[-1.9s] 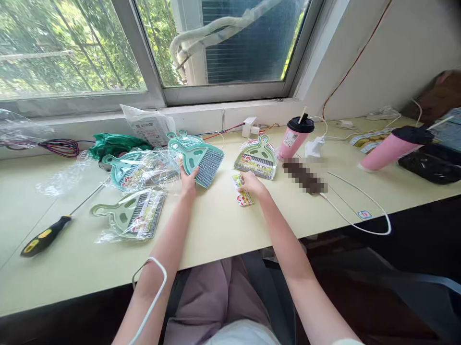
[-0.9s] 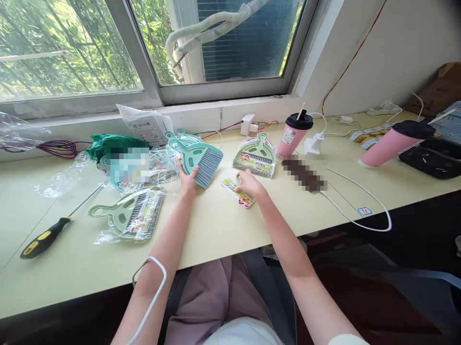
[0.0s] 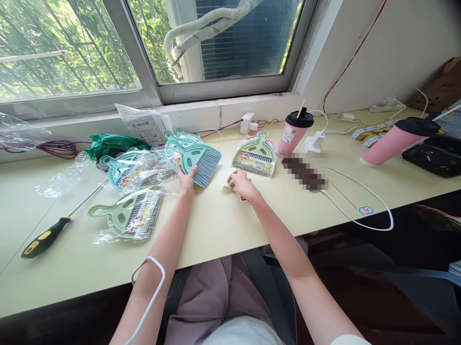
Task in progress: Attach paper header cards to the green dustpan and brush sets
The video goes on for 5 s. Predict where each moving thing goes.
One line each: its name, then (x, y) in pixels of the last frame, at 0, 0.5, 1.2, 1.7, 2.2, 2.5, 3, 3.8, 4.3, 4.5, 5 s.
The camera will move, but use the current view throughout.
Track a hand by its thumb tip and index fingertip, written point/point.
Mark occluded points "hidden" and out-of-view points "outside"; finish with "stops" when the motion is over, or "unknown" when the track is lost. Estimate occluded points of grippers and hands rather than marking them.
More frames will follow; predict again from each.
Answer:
teal dustpan and brush set: (198, 159) (200, 159) (208, 159) (211, 160) (213, 160) (218, 161) stops
colorful paper header card: (236, 189) (227, 177) (227, 167) (224, 167) stops
left hand: (197, 166)/(186, 160) (198, 165)/(187, 160) (208, 165)/(197, 158) (210, 166)/(199, 158) (206, 162)/(200, 158) (210, 164)/(205, 158) (219, 173)/(206, 162) (216, 172)/(204, 158) (217, 173)/(205, 158) (217, 173)/(207, 159) (217, 172)/(208, 160)
right hand: (233, 189)/(229, 185) (218, 175)/(222, 169) (228, 164)/(232, 166) (228, 164)/(232, 167) (228, 169)/(231, 171) (228, 166)/(231, 170) (230, 165)/(234, 163) (226, 168)/(229, 164) stops

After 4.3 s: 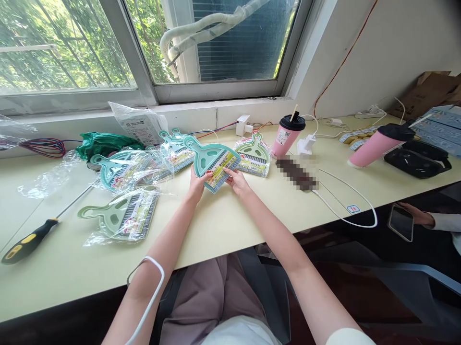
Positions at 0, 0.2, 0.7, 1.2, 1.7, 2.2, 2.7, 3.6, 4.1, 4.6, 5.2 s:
teal dustpan and brush set: (215, 162) (215, 162) (214, 163) (223, 157) (217, 170) (217, 169) (212, 172) (224, 152) (196, 181) (203, 167) (217, 156)
colorful paper header card: (221, 171) (221, 171) (221, 171) (229, 162) (223, 173) (223, 172) (215, 177) (229, 160) (208, 186) (213, 174) (225, 169)
clear plastic bag: (154, 172) (154, 172) (154, 172) (140, 176) (165, 161) (168, 159) (194, 159) (221, 148) (190, 184) (201, 165) (216, 154)
left hand: (213, 173)/(202, 158) (213, 174)/(203, 159) (213, 173)/(205, 161) (168, 165)/(162, 160) (187, 173)/(186, 162) (178, 166)/(180, 166) (200, 166)/(198, 163) (207, 183)/(213, 171) unknown
right hand: (221, 167)/(226, 165) (222, 168)/(226, 165) (221, 169)/(225, 167) (230, 165)/(234, 162) (225, 172)/(228, 168) (224, 171)/(228, 169) (216, 175)/(219, 171) (231, 163)/(232, 160) (209, 184)/(207, 179) (216, 174)/(217, 170) (230, 168)/(230, 165)

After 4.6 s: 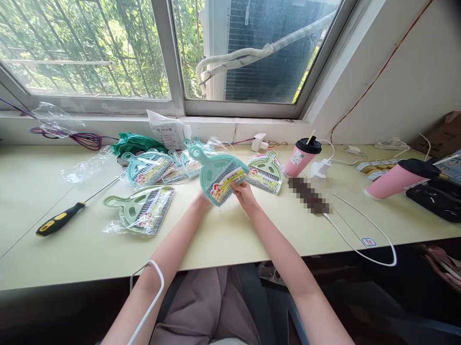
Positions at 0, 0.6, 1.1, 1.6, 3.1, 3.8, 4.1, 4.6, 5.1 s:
teal dustpan and brush set: (219, 175) (233, 167) (238, 167) (233, 170) (242, 164) (249, 163) (243, 164) stops
colorful paper header card: (228, 183) (239, 180) (242, 179) (239, 178) (244, 177) (250, 175) (247, 176) stops
clear plastic bag: (218, 173) (232, 165) (237, 166) (233, 167) (243, 161) (249, 161) (244, 162) stops
right hand: (230, 183)/(231, 180) (243, 179)/(244, 177) (244, 178)/(247, 177) (236, 179)/(238, 178) (249, 173)/(250, 173) (257, 171)/(256, 170) (253, 172)/(252, 171) stops

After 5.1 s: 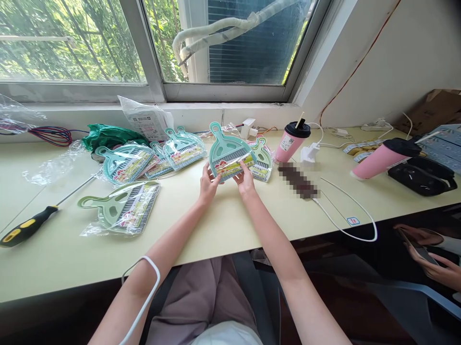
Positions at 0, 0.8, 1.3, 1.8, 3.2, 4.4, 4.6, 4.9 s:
teal dustpan and brush set: (229, 155) (230, 153) (179, 192) (217, 160) (216, 159) (213, 162) (213, 162) (214, 170)
colorful paper header card: (233, 167) (234, 163) (197, 196) (224, 170) (220, 168) (217, 171) (217, 171) (217, 178)
clear plastic bag: (229, 153) (230, 152) (179, 194) (217, 160) (216, 161) (213, 164) (213, 164) (214, 171)
left hand: (224, 173)/(212, 159) (225, 183)/(226, 174) unknown
right hand: (239, 162)/(240, 162) (236, 160)/(237, 157) (200, 192)/(197, 186) (223, 167)/(226, 165) (231, 164)/(230, 166) (232, 164)/(232, 167) (232, 165)/(234, 160) (227, 173)/(227, 170)

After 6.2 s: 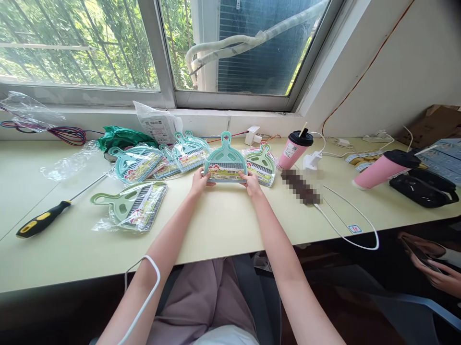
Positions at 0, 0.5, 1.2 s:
teal dustpan and brush set: (225, 162) (221, 165) (184, 155)
colorful paper header card: (225, 173) (221, 176) (187, 161)
clear plastic bag: (225, 163) (221, 166) (184, 156)
left hand: (213, 172)/(209, 172) (212, 170)/(210, 171) (174, 162)/(173, 160)
right hand: (237, 171)/(239, 170) (236, 169)/(234, 169) (244, 175)/(248, 164)

